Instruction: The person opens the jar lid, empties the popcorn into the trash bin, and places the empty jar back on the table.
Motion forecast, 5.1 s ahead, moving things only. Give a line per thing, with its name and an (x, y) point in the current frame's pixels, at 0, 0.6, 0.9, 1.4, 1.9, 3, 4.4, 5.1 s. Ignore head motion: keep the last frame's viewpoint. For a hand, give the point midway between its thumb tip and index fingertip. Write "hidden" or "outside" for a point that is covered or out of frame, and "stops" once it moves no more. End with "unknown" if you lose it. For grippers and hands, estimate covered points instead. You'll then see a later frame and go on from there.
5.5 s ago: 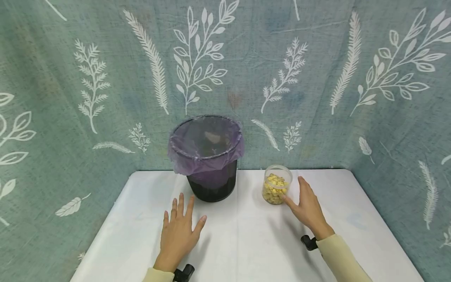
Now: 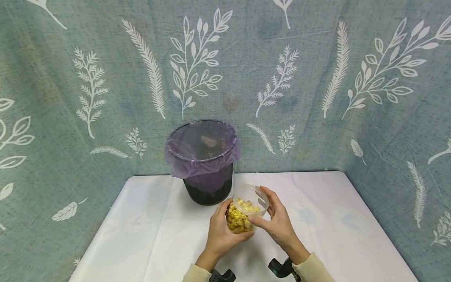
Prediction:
clear plastic jar: (245, 213) (247, 220) (247, 221) (246, 216) (249, 222) (250, 217) (244, 232) (237, 229)
clear round jar lid: (251, 199) (252, 204) (252, 206) (252, 203) (255, 208) (256, 203) (274, 195) (283, 208)
yellow popcorn: (241, 216) (245, 222) (244, 223) (243, 219) (246, 225) (248, 220) (244, 234) (237, 231)
left hand: (236, 213) (239, 219) (238, 221) (238, 216) (241, 223) (243, 218) (233, 231) (227, 227)
right hand: (246, 200) (247, 203) (247, 205) (245, 202) (247, 207) (248, 203) (266, 195) (277, 202)

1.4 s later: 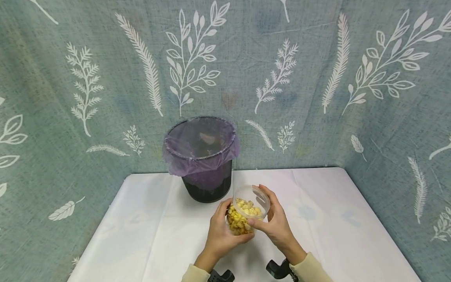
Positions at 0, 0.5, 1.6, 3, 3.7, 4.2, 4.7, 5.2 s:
clear plastic jar: (245, 214) (248, 220) (249, 215) (243, 230) (236, 227) (235, 226) (233, 225) (228, 223)
clear round jar lid: (251, 201) (254, 207) (254, 201) (273, 193) (283, 206) (282, 209) (283, 211) (273, 215)
yellow popcorn: (242, 217) (245, 223) (247, 219) (243, 232) (236, 229) (234, 228) (232, 228) (228, 226)
left hand: (236, 214) (240, 221) (242, 216) (232, 229) (226, 226) (224, 225) (222, 224) (217, 222)
right hand: (244, 200) (246, 205) (246, 201) (265, 193) (276, 199) (275, 205) (278, 207) (272, 183)

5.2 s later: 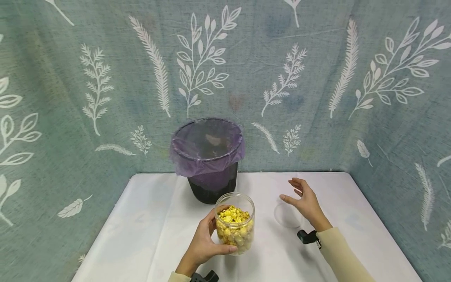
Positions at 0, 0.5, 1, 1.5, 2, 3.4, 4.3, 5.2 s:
clear plastic jar: (235, 224) (227, 222) (213, 218) (196, 208) (168, 171) (186, 122) (189, 120) (192, 124)
yellow popcorn: (235, 227) (227, 226) (213, 222) (196, 212) (169, 176) (181, 124) (187, 122) (189, 127)
left hand: (224, 223) (218, 221) (203, 219) (186, 210) (158, 174) (172, 124) (175, 121) (178, 121)
right hand: (278, 185) (252, 148) (231, 137) stops

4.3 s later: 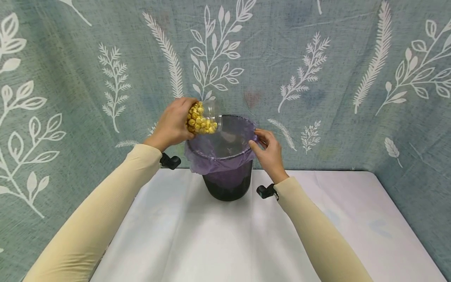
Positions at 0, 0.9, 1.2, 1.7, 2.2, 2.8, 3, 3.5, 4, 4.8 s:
clear plastic jar: (203, 118) (205, 121) (206, 123) (208, 124) (209, 125) (211, 126) (211, 126) (213, 126) (214, 126) (217, 127)
yellow popcorn: (200, 120) (203, 124) (203, 126) (207, 129) (206, 130) (207, 131) (207, 131) (208, 132) (209, 133) (214, 131)
left hand: (189, 119) (191, 119) (192, 118) (194, 119) (195, 120) (196, 118) (196, 119) (198, 118) stops

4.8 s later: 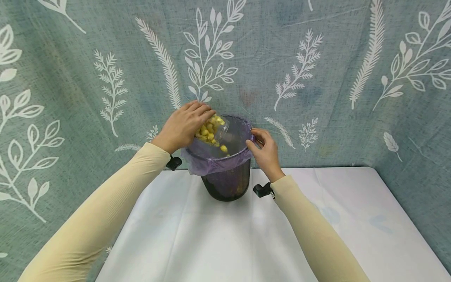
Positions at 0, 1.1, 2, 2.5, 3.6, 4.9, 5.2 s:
clear plastic jar: (212, 128) (214, 129) (218, 130) (218, 130) (206, 124) (209, 133) (217, 145)
yellow popcorn: (209, 132) (229, 183) stops
left hand: (197, 119) (198, 121) (205, 119) (205, 119) (189, 120) (200, 139) (208, 151)

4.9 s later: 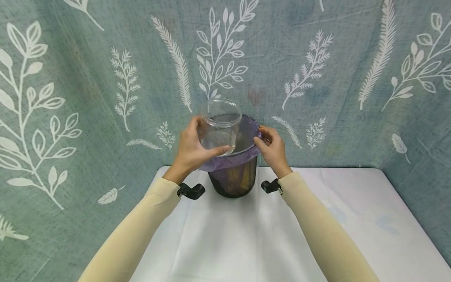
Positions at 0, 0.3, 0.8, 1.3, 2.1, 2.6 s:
clear plastic jar: (220, 129) (227, 140) (242, 185) (259, 220) (266, 226) (267, 228)
left hand: (211, 135) (219, 147) (233, 188) (250, 222) (256, 229) (257, 230)

